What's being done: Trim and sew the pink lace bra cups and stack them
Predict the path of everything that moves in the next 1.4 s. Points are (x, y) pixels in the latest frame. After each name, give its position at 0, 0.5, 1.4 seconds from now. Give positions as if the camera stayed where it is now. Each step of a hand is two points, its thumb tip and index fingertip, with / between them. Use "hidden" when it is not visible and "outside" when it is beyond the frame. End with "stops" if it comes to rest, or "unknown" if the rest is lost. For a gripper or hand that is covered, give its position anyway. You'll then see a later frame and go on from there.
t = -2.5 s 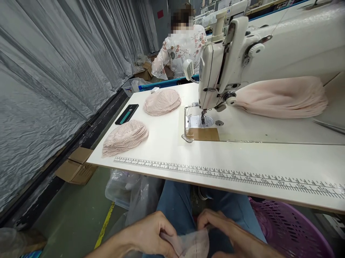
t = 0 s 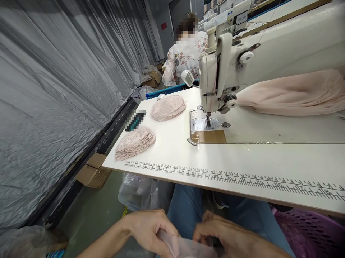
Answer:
pink lace bra cup with sheer mesh: (191, 249) (190, 249) (192, 237)
left hand: outside outside/(182, 251) (179, 252)/(176, 247)
right hand: outside/(196, 250) outside (215, 255)/(207, 241)

